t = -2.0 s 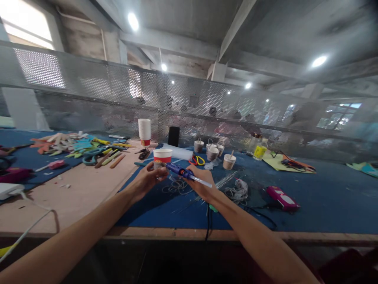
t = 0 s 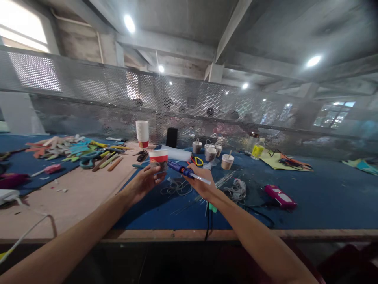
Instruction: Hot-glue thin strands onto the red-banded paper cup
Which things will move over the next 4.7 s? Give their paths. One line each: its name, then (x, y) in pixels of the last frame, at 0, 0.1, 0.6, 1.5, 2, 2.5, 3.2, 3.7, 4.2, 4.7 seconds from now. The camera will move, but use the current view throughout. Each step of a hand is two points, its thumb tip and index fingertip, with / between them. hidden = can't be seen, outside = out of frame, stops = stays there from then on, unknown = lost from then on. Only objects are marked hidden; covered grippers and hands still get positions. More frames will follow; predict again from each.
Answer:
red-banded paper cup: (158, 161) (158, 161) (159, 160) (159, 160) (158, 159) (159, 162) (166, 159) (175, 150) (175, 153) (176, 154)
blue hot glue gun: (182, 169) (182, 169) (182, 169) (182, 168) (190, 157) (194, 162) (188, 170) stops
thin grey string: (175, 188) (175, 188) (175, 187) (176, 187) (176, 188) (175, 188) (176, 188) (181, 183) stops
left hand: (163, 169)/(161, 165) (162, 169)/(162, 164) (162, 169)/(163, 164) (160, 168)/(162, 164) (160, 166)/(163, 163) (162, 168)/(161, 165) (170, 165)/(169, 161) (180, 155)/(179, 153) (178, 158)/(180, 156) (178, 158)/(180, 156)
right hand: (184, 174)/(186, 174) (184, 174)/(187, 174) (184, 175)/(185, 173) (184, 173)/(186, 172) (186, 164)/(189, 166) (192, 166)/(197, 173) (180, 166)/(181, 166) (186, 154)/(186, 157) (188, 154)/(187, 157) (190, 154)/(189, 158)

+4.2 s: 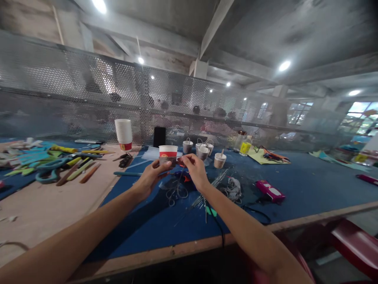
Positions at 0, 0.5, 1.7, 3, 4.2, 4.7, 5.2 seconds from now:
right hand: (183, 157)/(181, 160) (184, 157)/(183, 161) (184, 159)/(184, 164) (184, 162)/(183, 165) (176, 167)/(181, 162) (178, 166)/(179, 166) (174, 170)/(171, 170)

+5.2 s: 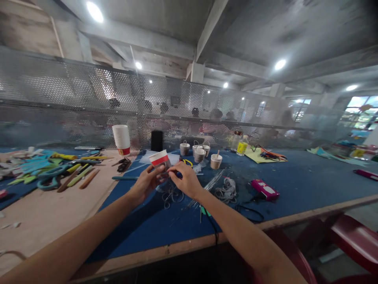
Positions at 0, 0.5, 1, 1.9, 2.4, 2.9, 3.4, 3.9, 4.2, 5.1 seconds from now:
blue hot glue gun: (184, 176) (186, 176) (188, 167) (186, 161) (185, 166) stops
right hand: (169, 173)/(167, 173) (186, 177)/(194, 181) (190, 171)/(195, 174) (182, 169)/(181, 170) (181, 172)/(182, 168) (181, 173)/(183, 170) (182, 174)/(185, 173) (181, 175)/(186, 174) (181, 174)/(185, 172) (183, 172)/(187, 171)

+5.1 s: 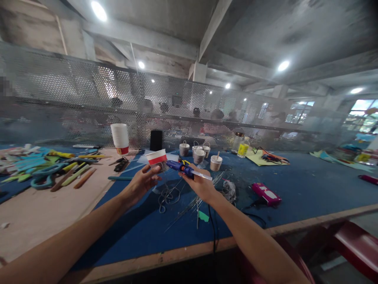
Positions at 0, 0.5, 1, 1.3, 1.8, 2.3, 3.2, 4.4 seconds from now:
blue hot glue gun: (182, 169) (184, 168) (184, 167) (184, 167) (183, 168) (193, 161) (187, 177) (181, 180)
right hand: (180, 174)/(185, 172) (181, 173)/(186, 171) (182, 172)/(187, 170) (182, 172)/(187, 168) (181, 174)/(185, 171) (186, 165)/(190, 165) (187, 179)/(195, 182) (178, 163)/(178, 166)

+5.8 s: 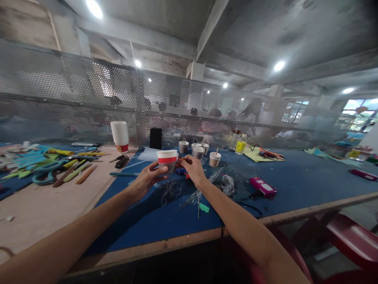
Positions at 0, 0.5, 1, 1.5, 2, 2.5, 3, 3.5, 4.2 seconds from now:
red-banded paper cup: (167, 161) (168, 162) (168, 162) (168, 160) (167, 161) (167, 162) (161, 159) (158, 157) (158, 156)
blue hot glue gun: (183, 172) (183, 172) (183, 172) (183, 172) (183, 172) (183, 172) hidden hidden (187, 164)
left hand: (168, 167)/(170, 161) (169, 168)/(171, 162) (168, 168)/(171, 164) (168, 165)/(167, 163) (172, 169)/(167, 164) (171, 170)/(168, 165) (167, 165)/(164, 162) (163, 162)/(161, 161) (164, 162)/(163, 159)
right hand: (178, 159)/(180, 163) (178, 160)/(179, 164) (178, 161)/(179, 164) (179, 160)/(180, 164) (176, 163)/(177, 168) (177, 164)/(178, 168) (173, 165)/(173, 168) (174, 166)/(175, 170) (192, 170)/(196, 170)

